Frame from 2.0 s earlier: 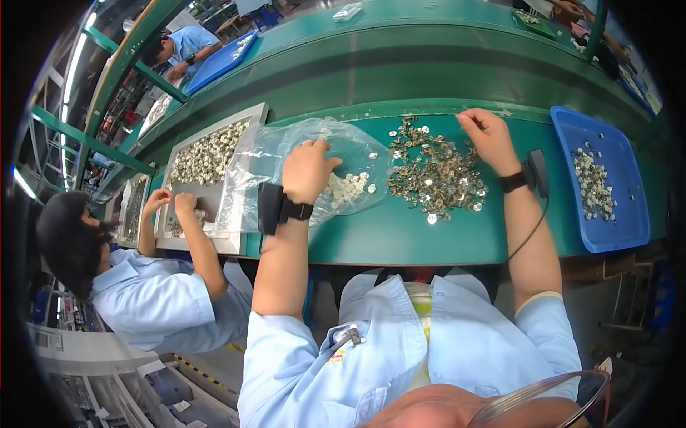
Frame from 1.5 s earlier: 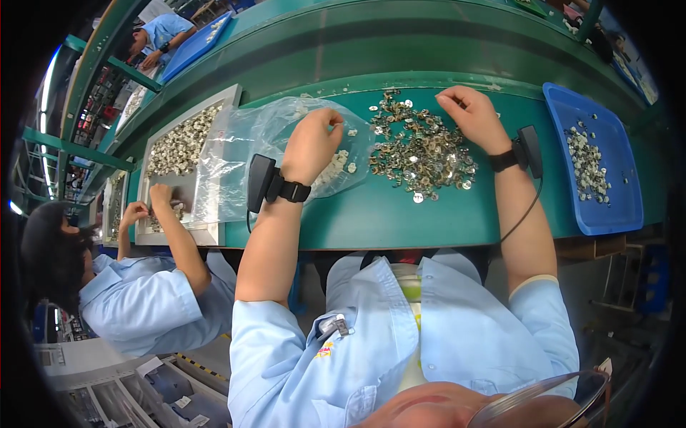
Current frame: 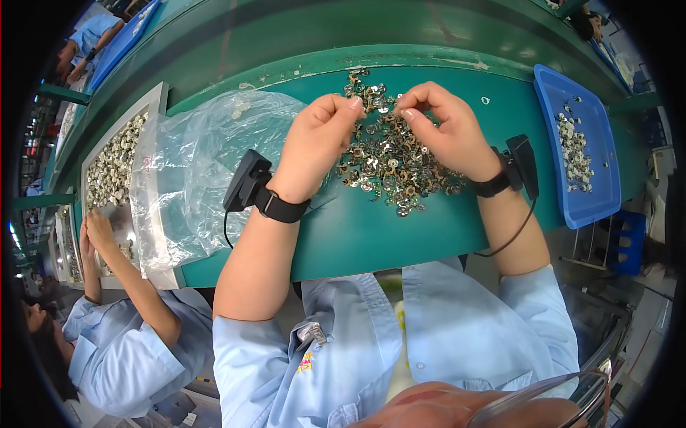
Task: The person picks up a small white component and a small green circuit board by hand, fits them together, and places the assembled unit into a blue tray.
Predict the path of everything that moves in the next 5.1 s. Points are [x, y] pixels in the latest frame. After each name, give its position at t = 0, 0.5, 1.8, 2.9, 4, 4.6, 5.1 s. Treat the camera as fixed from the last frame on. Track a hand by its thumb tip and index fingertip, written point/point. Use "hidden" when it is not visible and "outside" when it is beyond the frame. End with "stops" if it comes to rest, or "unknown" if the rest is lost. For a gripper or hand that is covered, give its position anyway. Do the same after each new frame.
small green circuit board with metal disc: hidden hidden [375, 107] [387, 124] [397, 132] [383, 129] [383, 126]
left hand: [354, 102]/[361, 121] [370, 126]/[360, 124] [372, 116]/[375, 111] [381, 129]/[391, 135] [388, 135]/[394, 118] [378, 129]/[396, 120] [378, 133]/[387, 120]
right hand: [408, 117]/[402, 109] [399, 127]/[397, 122] [402, 134]/[405, 129] [413, 124]/[406, 108] [413, 136]/[410, 128] [403, 147]/[399, 144] [428, 126]/[419, 97]

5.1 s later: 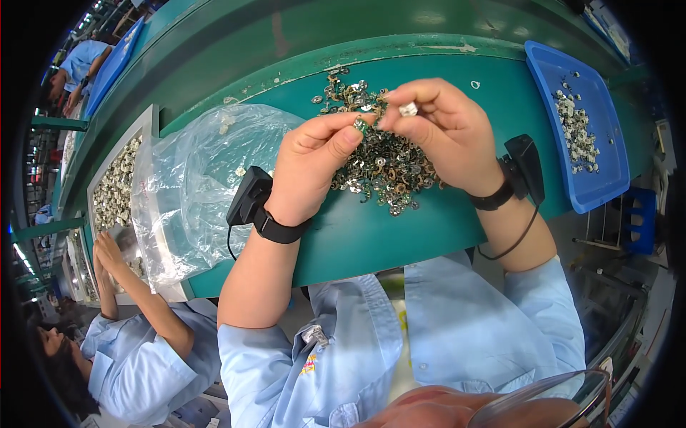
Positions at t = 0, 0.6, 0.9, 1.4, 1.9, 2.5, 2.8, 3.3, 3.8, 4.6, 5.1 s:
small white plastic component: [408, 109] [394, 114] [398, 104] [399, 108] [388, 117] [387, 120] [396, 109] [384, 124] [381, 127] [375, 127] [381, 132]
small green circuit board with metal disc: [361, 126] [369, 126] [369, 124] [375, 123] [374, 122] [375, 121] [377, 123] [373, 128] [373, 132] stops
left hand: [355, 134]/[365, 119] [363, 139]/[368, 120] [363, 136]/[369, 119] [367, 135]/[374, 118] [363, 135]/[370, 118] [369, 137]/[372, 121] [368, 137]/[370, 122] [367, 136]/[369, 121] [371, 142]/[373, 130] stops
right hand: [405, 121]/[392, 91] [402, 126]/[388, 103] [402, 114]/[390, 88] [410, 124]/[404, 103] [400, 129]/[391, 111] [401, 129]/[383, 104] [403, 121]/[387, 100] [393, 131]/[383, 107] [389, 136]/[382, 118] [384, 136]/[378, 120] [388, 141]/[380, 125]

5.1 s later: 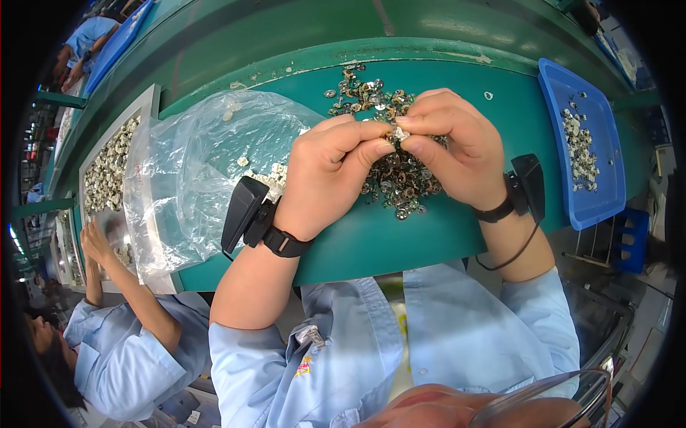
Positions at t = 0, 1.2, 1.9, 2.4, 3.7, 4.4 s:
left hand: [389, 148]/[387, 134] [379, 150]/[378, 136] [386, 149]/[385, 148] [385, 145]/[392, 155] [380, 137]/[393, 137] [344, 91]/[346, 76]
right hand: [407, 144]/[402, 126] [400, 148]/[392, 129] [411, 156]/[396, 132] [400, 154]/[396, 130] [408, 146]/[402, 125] [579, 91]/[572, 86]

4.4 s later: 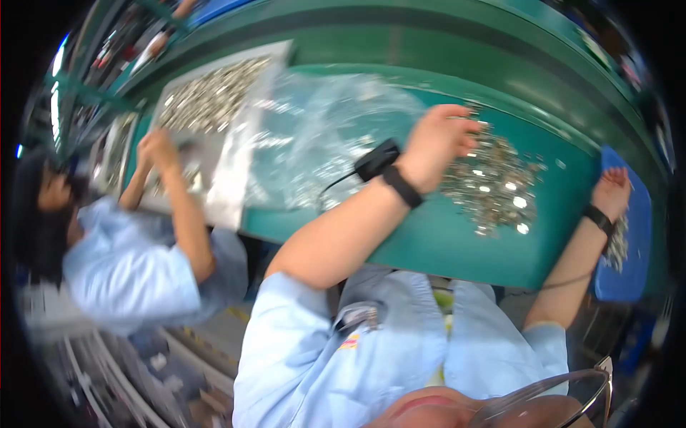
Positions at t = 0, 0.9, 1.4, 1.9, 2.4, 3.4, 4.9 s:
left hand: [463, 121]/[464, 110] [495, 152]/[492, 136] [479, 175]/[472, 163] [479, 176]/[474, 170] [479, 169]/[480, 162] [470, 143]/[469, 130] [485, 152]/[487, 138]
right hand: [624, 177]/[619, 172] [504, 147]/[505, 143] [492, 156]/[496, 157] [493, 154]/[495, 153] [497, 152]/[496, 151] [492, 146]/[488, 140] [502, 153]/[495, 144]

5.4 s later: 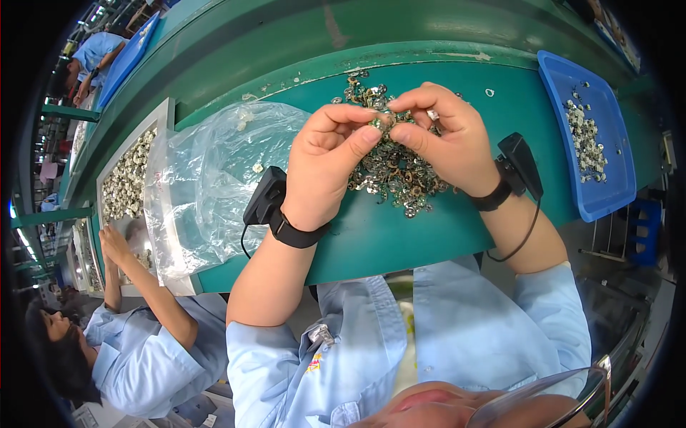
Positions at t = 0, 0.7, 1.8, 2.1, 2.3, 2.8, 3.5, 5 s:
small white plastic component: [433, 114] [420, 136] [417, 119] [406, 116] [407, 111] [409, 98] [399, 116] [387, 129]
small green circuit board with metal disc: [383, 121] [382, 139] [366, 118] [367, 113] [378, 114] [377, 108] [386, 115] [384, 132]
left hand: [371, 133]/[371, 109] [375, 136]/[377, 120] [359, 122]/[365, 102] [362, 119]/[365, 100] [366, 121]/[370, 104] [369, 117]/[370, 99] [378, 124]/[380, 106] [380, 140]/[380, 120]
right hand: [394, 138]/[388, 113] [390, 144]/[398, 139] [401, 135]/[402, 114] [402, 120]/[393, 104] [407, 120]/[390, 98] [418, 104]/[397, 85] [406, 125]/[394, 99] [397, 141]/[397, 128]

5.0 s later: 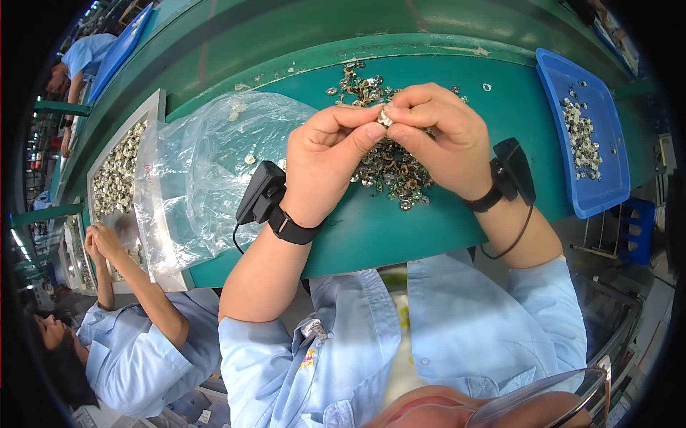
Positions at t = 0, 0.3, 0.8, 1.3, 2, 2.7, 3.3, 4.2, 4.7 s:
small white plastic component: [385, 119] [392, 118] [391, 126] [388, 126] [386, 134] hidden hidden hidden hidden
small green circuit board with metal disc: [382, 122] [386, 121] [387, 128] [382, 123] [383, 136] hidden hidden hidden hidden
left hand: [377, 130]/[378, 110] [383, 134]/[381, 117] [386, 139]/[379, 127] [378, 131]/[374, 120] [373, 124]/[378, 100] [326, 99]/[329, 88] [300, 114]/[290, 112] [353, 117]/[356, 112] [359, 112]/[362, 101]
right hand: [395, 132]/[395, 119] [402, 126]/[404, 109] [401, 136]/[398, 125] [399, 135]/[393, 121] [384, 150]/[390, 126] [494, 35]/[482, 30] [470, 38]/[452, 38] [399, 137]/[396, 121] [401, 120]/[396, 102]

